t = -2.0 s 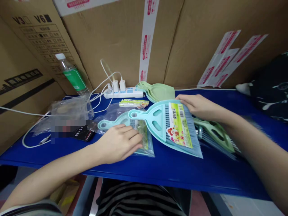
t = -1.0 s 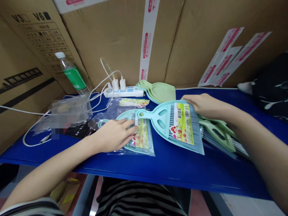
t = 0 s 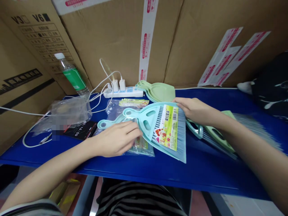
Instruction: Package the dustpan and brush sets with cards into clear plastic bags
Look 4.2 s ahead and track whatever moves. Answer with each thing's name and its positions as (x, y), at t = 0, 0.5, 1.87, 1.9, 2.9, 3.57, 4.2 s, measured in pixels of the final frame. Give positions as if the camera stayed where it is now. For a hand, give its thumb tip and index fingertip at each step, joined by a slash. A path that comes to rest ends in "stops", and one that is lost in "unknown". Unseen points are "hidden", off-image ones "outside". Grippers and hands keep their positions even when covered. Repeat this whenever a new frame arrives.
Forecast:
light blue dustpan and brush set with card: (158, 126) (158, 128) (151, 129) (151, 129) (147, 133) (147, 129) (143, 127)
clear plastic bag: (124, 123) (127, 129) (128, 134) (127, 135) (130, 134) (131, 130) (134, 128)
left hand: (134, 138)/(139, 141) (143, 164)/(149, 151) (109, 114)/(116, 112) (109, 114)/(117, 112) (117, 116)/(118, 106) (114, 114)/(121, 107) (111, 113)/(119, 105)
right hand: (173, 105)/(174, 113) (172, 106)/(172, 113) (166, 108)/(164, 114) (166, 108)/(164, 114) (160, 111)/(159, 117) (162, 104)/(151, 107) (159, 111)/(153, 103)

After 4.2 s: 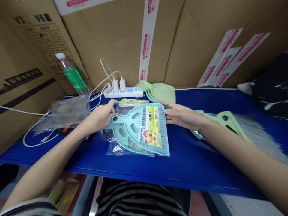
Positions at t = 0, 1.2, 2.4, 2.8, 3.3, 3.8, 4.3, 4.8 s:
light blue dustpan and brush set with card: (143, 127) (145, 124) (144, 123) (144, 123) (144, 124) (147, 129) (150, 134) (158, 129)
clear plastic bag: (134, 128) (153, 126) (153, 126) (152, 126) (153, 127) (156, 135) (159, 143) (166, 139)
bagged light blue dustpan and brush set: (128, 136) (128, 136) (128, 136) (128, 136) (128, 136) (128, 136) (128, 136) (127, 127)
left hand: (111, 113)/(119, 105) (112, 112)/(117, 114) (113, 113)/(117, 116) (113, 113)/(117, 116) (113, 113)/(117, 117) (119, 111)/(122, 115) (133, 139)/(129, 141) (129, 148)/(127, 151)
right hand: (159, 111)/(153, 103) (165, 117)/(166, 118) (155, 128)/(166, 124) (157, 127)/(149, 117) (160, 120)/(156, 117) (162, 109)/(160, 113) (163, 118)/(176, 121) (170, 118)/(183, 120)

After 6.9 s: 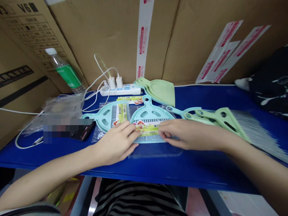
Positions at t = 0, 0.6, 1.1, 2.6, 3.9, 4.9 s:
clear plastic bag: (153, 132) (153, 132) (155, 132) (156, 128) stops
left hand: (138, 143)/(140, 136) (138, 143)/(138, 146) (143, 168)/(139, 149) (142, 147)/(137, 151) (136, 134)/(140, 136) (137, 134)/(140, 138)
right hand: (166, 139)/(169, 143) (161, 140)/(162, 146) (176, 160)/(170, 147) (174, 139)/(182, 143) (177, 132)/(178, 134) (173, 132)/(189, 136)

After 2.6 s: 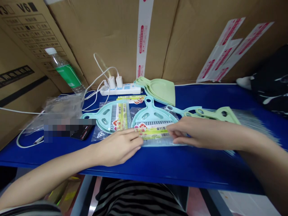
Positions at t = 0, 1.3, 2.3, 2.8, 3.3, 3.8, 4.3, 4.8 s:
left hand: (141, 146)/(137, 150) (136, 134)/(140, 136) (137, 134)/(140, 137) (136, 134)/(140, 137) (136, 134)/(140, 137) (135, 135)/(146, 134) (138, 134)/(144, 134) (139, 137)/(146, 135)
right hand: (174, 139)/(181, 143) (177, 132)/(178, 134) (173, 132)/(189, 135) (176, 136)/(192, 135) (182, 134)/(195, 135) (180, 130)/(189, 132) (169, 128)/(163, 135) (163, 136)/(145, 135)

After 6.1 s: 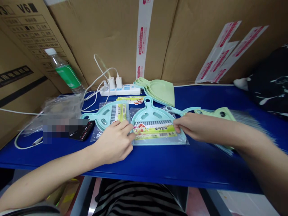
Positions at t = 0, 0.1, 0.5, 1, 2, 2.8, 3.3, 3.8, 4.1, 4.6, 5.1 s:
left hand: (132, 139)/(130, 139) (134, 138)/(129, 139) (134, 134)/(130, 136) (136, 137)/(137, 136) (129, 137)/(133, 136) (131, 138)/(139, 136) (131, 138)/(140, 135) (129, 139)/(136, 136) (129, 139)/(134, 137) stops
right hand: (179, 126)/(179, 134) (177, 126)/(179, 134) (174, 127)/(178, 133) (177, 129)/(179, 131) (178, 129)/(181, 131) (165, 126)/(166, 130) (164, 133)/(150, 139) unknown

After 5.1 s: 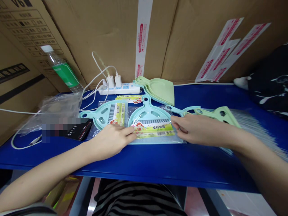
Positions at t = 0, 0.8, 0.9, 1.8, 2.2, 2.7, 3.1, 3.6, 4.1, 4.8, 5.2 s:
light blue dustpan and brush set with card: (151, 122) (151, 122) (151, 122) (150, 124) (149, 124) (149, 124) (150, 124) (151, 124) (152, 124) (139, 115) (138, 116)
clear plastic bag: (153, 125) (154, 125) (154, 125) (153, 127) (153, 127) (152, 127) (153, 127) (154, 126) (154, 127) (142, 117) (140, 118)
left hand: (126, 136)/(132, 137) (126, 137)/(129, 141) (127, 138)/(128, 141) (131, 138)/(128, 144) (129, 135)/(128, 139) (127, 138)/(138, 135) (129, 134)/(131, 136) (130, 142)/(130, 143) (137, 150)/(144, 148) (135, 143)/(143, 138) (139, 143)/(146, 140)
right hand: (177, 129)/(180, 130) (178, 128)/(181, 131) (179, 128)/(181, 130) (180, 129)/(183, 129) (163, 129)/(163, 134) (159, 134)/(145, 138) (170, 115)/(164, 117) (169, 114)/(164, 109) (169, 108)/(161, 104) (163, 101)/(155, 98) (151, 124)/(150, 103)

